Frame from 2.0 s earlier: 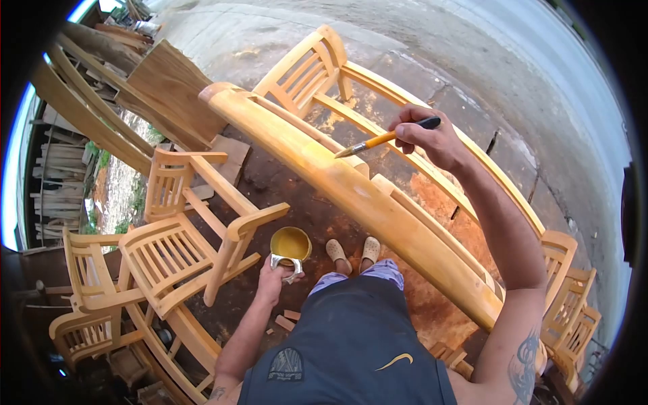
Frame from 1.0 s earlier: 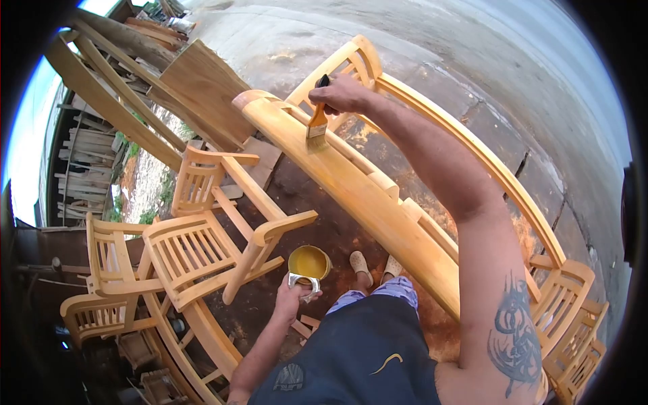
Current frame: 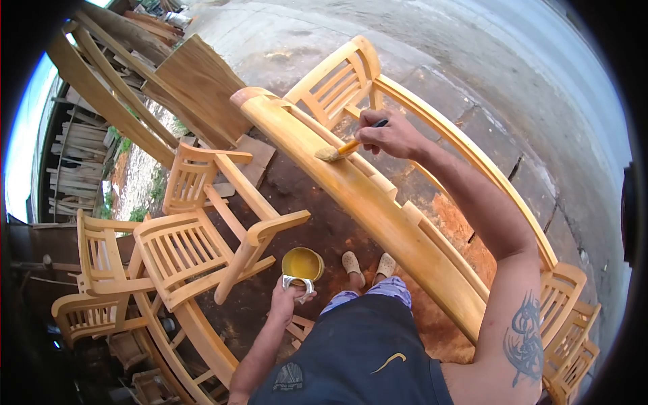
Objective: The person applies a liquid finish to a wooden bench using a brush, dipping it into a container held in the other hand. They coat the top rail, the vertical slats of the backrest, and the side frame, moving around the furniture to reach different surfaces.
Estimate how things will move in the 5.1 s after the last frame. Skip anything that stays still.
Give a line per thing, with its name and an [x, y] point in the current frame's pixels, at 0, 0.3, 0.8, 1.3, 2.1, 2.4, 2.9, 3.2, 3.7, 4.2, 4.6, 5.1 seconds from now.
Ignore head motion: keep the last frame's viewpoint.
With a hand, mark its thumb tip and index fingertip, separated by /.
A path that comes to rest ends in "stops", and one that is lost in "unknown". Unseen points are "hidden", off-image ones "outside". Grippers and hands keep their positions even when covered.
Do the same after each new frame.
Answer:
paintbrush with yellow and black handle: [349, 147] [415, 193] [293, 102] [272, 89] [265, 81] [307, 117] [421, 196] [412, 181] [427, 160] [422, 182] [426, 178] [457, 147]
open can of finish with metal handle: [302, 267] [299, 267] [291, 268] [283, 275] [284, 270] [289, 267] [300, 262] [305, 261] [306, 264] [312, 264] [312, 264] [307, 260]
left hand: [296, 287]/[299, 275] [296, 286]/[297, 275] [289, 290]/[289, 276] [282, 295]/[282, 283] [283, 292]/[283, 278] [286, 288]/[288, 276] [296, 283]/[298, 271] [300, 282]/[303, 271] [301, 285]/[304, 274] [306, 286]/[309, 275] [305, 285]/[309, 273] [302, 280]/[302, 268]
right hand: [360, 135]/[367, 141] [425, 173]/[434, 178] [281, 84]/[295, 91] [270, 74]/[276, 81] [268, 69]/[276, 77] [311, 104]/[320, 110] [436, 184]/[441, 188] [425, 172]/[431, 178] [440, 156]/[444, 164] [435, 170]/[437, 177] [440, 167]/[439, 174] [473, 137]/[472, 143]

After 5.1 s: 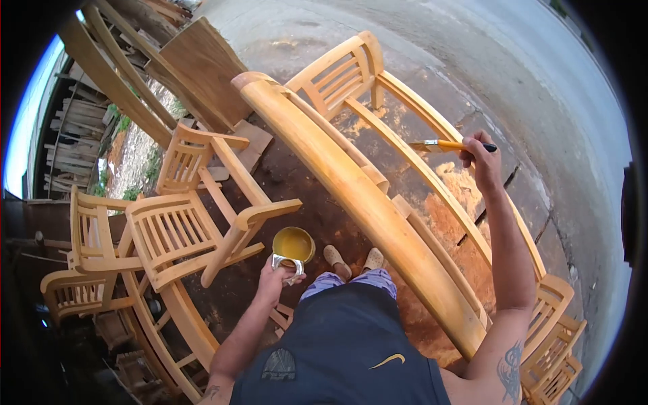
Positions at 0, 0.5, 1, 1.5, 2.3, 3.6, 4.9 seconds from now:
paintbrush with yellow and black handle: [451, 146] [401, 112] [227, 103] [219, 112] [271, 38] outside outside
open can of finish with metal handle: [293, 247] [267, 224] [244, 197] [231, 194] [216, 118] [270, 23] outside
left hand: [286, 266]/[288, 254] [261, 247]/[261, 229] [237, 219]/[238, 202] [226, 214]/[228, 200] [208, 133]/[213, 124] [255, 24]/[266, 23] outside
right hand: [468, 138]/[467, 143] [415, 105]/[417, 108] [224, 101]/[230, 95] [223, 111]/[221, 108] [272, 29]/[279, 29] outside/[310, 1] outside

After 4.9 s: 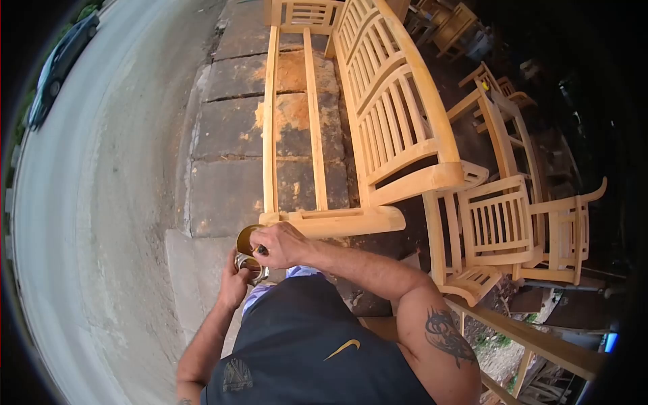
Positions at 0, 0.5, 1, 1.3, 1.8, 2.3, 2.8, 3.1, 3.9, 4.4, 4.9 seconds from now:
paintbrush with yellow and black handle: [257, 248] [258, 202] [192, 182] [173, 176] [173, 152] [186, 98] [224, 55] [246, 60] [250, 47] [266, 43] [303, 62]
open can of finish with metal handle: [250, 245] [245, 206] [195, 187] [180, 178] [175, 161] [194, 122] [217, 84] [237, 76] [262, 67] [262, 57] [270, 64]
left hand: [248, 271]/[243, 245] [230, 227]/[229, 203] [175, 202]/[182, 179] [165, 195]/[173, 175] [157, 175]/[166, 160] [175, 132]/[185, 121] [195, 90]/[206, 83] [213, 79]/[228, 72] [238, 64]/[259, 65] [240, 55]/[260, 57] [246, 59]/[264, 61]
right hand: [259, 253]/[260, 244] [269, 212]/[270, 201] [199, 190]/[200, 181] [173, 179]/[176, 171] [178, 157]/[179, 149] [193, 105]/[191, 96] [231, 61]/[231, 53] [249, 61]/[254, 61] [241, 60]/[244, 48] [265, 50]/[272, 45] [304, 75]/[308, 68]

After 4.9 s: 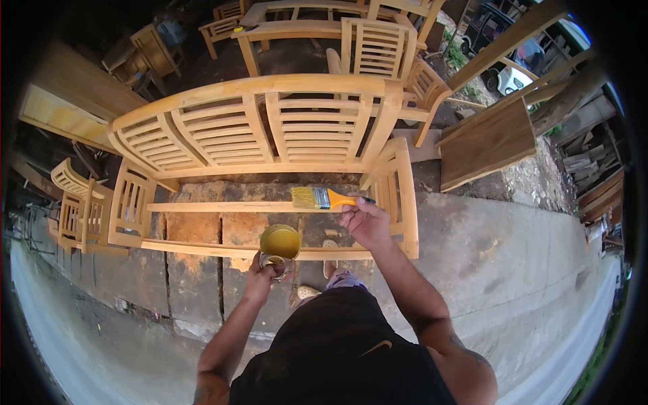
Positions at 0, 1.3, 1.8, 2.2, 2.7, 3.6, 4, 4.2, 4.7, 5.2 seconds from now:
paintbrush with yellow and black handle: [335, 199] [397, 112] [398, 103] [409, 98] [404, 80] [369, 178] [365, 171] [366, 170] stops
open can of finish with metal handle: [279, 244] [314, 187] [314, 184] [313, 184] [315, 181] [320, 191] [320, 193] [321, 194] [323, 191] [324, 188]
left hand: [272, 274]/[269, 252] [308, 203]/[309, 197] [308, 201]/[308, 193] [307, 202]/[308, 194] [309, 197]/[308, 191] [316, 204]/[313, 195] [318, 205]/[314, 196] [318, 205]/[315, 197] [320, 202]/[318, 194] [322, 199]/[319, 191]
right hand: [363, 200]/[350, 194] [398, 120]/[400, 118] [400, 111]/[402, 108] [411, 105]/[413, 103] [408, 84]/[408, 86] [371, 184]/[369, 183] [365, 174]/[364, 173] [365, 177]/[365, 173] stops

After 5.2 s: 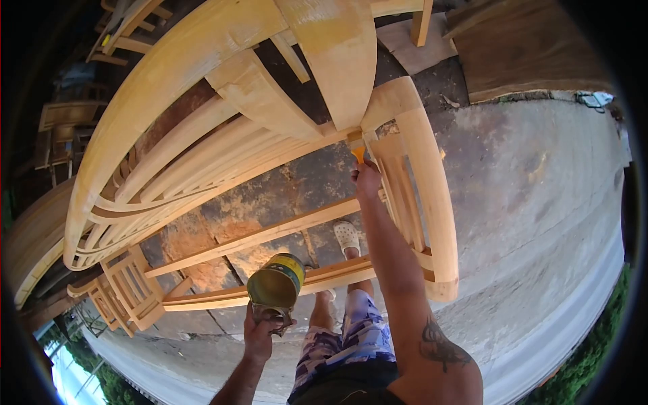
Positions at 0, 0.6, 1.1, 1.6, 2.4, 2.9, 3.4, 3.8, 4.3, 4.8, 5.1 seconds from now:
paintbrush with yellow and black handle: [358, 152] [358, 142] [358, 153] [358, 149] [349, 148] [349, 147] [330, 156] [339, 158] [360, 138] [353, 141] [353, 153]
right hand: [359, 163]/[358, 158] [357, 154]/[357, 149] [355, 161]/[357, 156] [358, 157]/[356, 153] [344, 154]/[347, 154] [352, 154]/[353, 152] [332, 164]/[333, 164] [337, 165]/[338, 167] [372, 150]/[366, 148] [355, 149]/[353, 147] [355, 160]/[353, 162]

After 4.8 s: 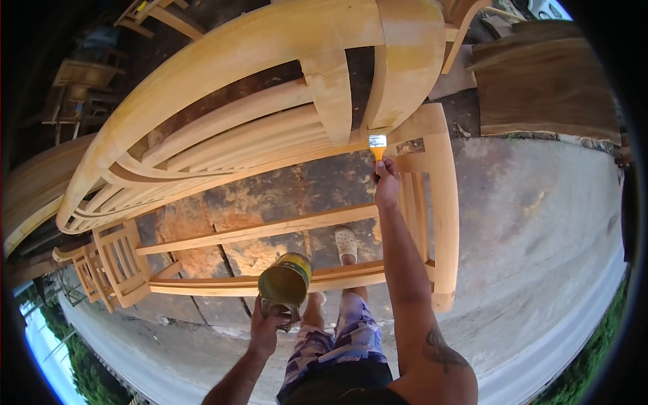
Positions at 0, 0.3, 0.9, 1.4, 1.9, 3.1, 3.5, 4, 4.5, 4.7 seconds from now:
paintbrush with yellow and black handle: [379, 152] [373, 163] [387, 144] [389, 143] [369, 157] [371, 154] [384, 145] [374, 148] [368, 159] [374, 146]
right hand: [380, 160]/[377, 157] [373, 170]/[371, 172] [395, 153]/[390, 157] [391, 158]/[387, 155] [370, 165]/[367, 165] [372, 160]/[367, 163] [391, 153]/[386, 156] [376, 160]/[374, 159] [369, 165]/[366, 168] [379, 152]/[375, 155]

